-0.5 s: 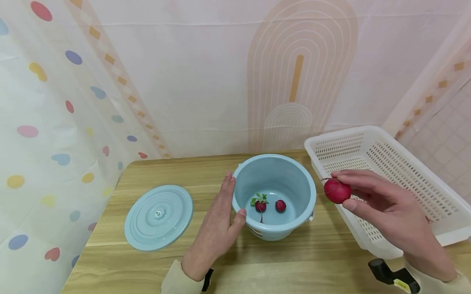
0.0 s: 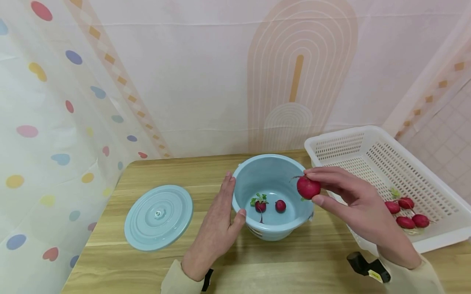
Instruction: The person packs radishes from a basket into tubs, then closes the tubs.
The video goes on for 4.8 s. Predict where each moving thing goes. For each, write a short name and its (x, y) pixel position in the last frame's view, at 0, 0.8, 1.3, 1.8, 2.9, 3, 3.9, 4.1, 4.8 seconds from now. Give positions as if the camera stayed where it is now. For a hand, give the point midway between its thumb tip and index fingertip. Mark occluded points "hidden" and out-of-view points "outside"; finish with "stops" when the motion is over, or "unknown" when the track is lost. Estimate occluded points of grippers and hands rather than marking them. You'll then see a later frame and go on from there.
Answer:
round red radish: (308, 187) (279, 189) (273, 193) (280, 222) stops
right hand: (301, 190) (268, 189) (259, 194) (266, 191) (343, 197) (347, 196) (377, 188) (379, 183) (358, 176)

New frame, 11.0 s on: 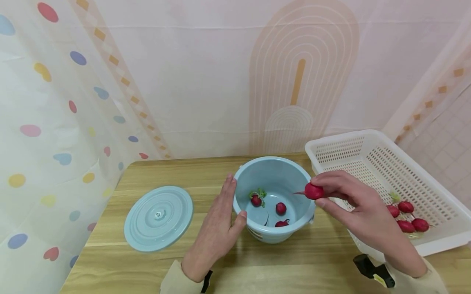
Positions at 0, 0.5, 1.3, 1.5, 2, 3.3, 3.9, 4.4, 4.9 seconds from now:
small red radish with long root: (314, 190) (297, 191) (283, 189) (281, 188) (276, 189) (273, 220) stops
right hand: (304, 197) (285, 195) (271, 192) (269, 192) (263, 193) (302, 200) (353, 202) (369, 202) (372, 210)

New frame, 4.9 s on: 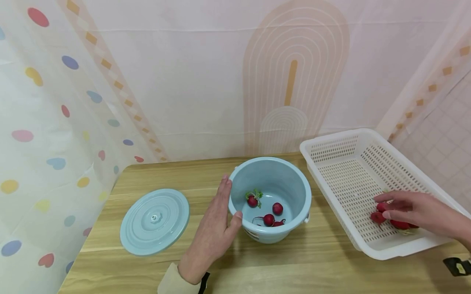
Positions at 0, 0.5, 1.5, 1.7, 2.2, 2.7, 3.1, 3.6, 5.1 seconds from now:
dull red radish with trimmed stem: (378, 217) (378, 217) (373, 226) (374, 227) (373, 224) (371, 214) (372, 207) (370, 200) (346, 195)
right hand: (367, 208) (365, 212) (355, 221) (356, 225) (357, 223) (357, 213) (359, 206) (358, 200) (338, 198)

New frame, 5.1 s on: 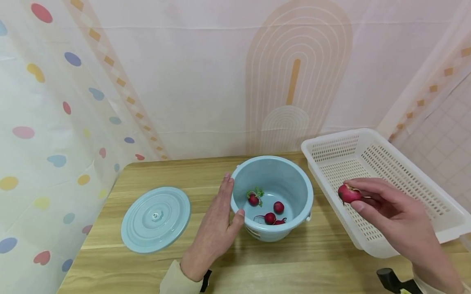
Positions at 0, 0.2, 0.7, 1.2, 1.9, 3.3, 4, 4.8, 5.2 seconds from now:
dull red radish with trimmed stem: (350, 194) (341, 191) (313, 189) (293, 188) (278, 192) hidden hidden hidden hidden
right hand: (340, 196) (331, 194) (302, 192) (282, 189) (267, 193) (307, 202) (362, 193) (380, 192) (380, 196)

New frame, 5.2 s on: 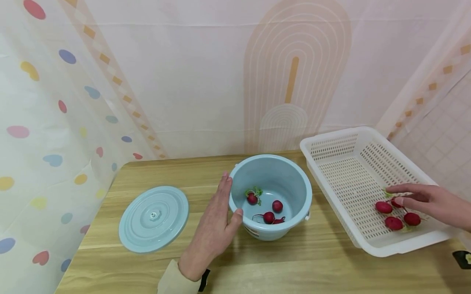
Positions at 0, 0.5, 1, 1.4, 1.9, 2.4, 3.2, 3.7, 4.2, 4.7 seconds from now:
oval red radish: (383, 207) (383, 207) (380, 208) (380, 209) (383, 200) (387, 196) (385, 193) (379, 193) (376, 195) (360, 197)
right hand: (379, 195) (373, 199) (368, 205) (366, 208) (370, 200) (376, 195) (376, 192) (369, 192) (366, 195) (350, 198)

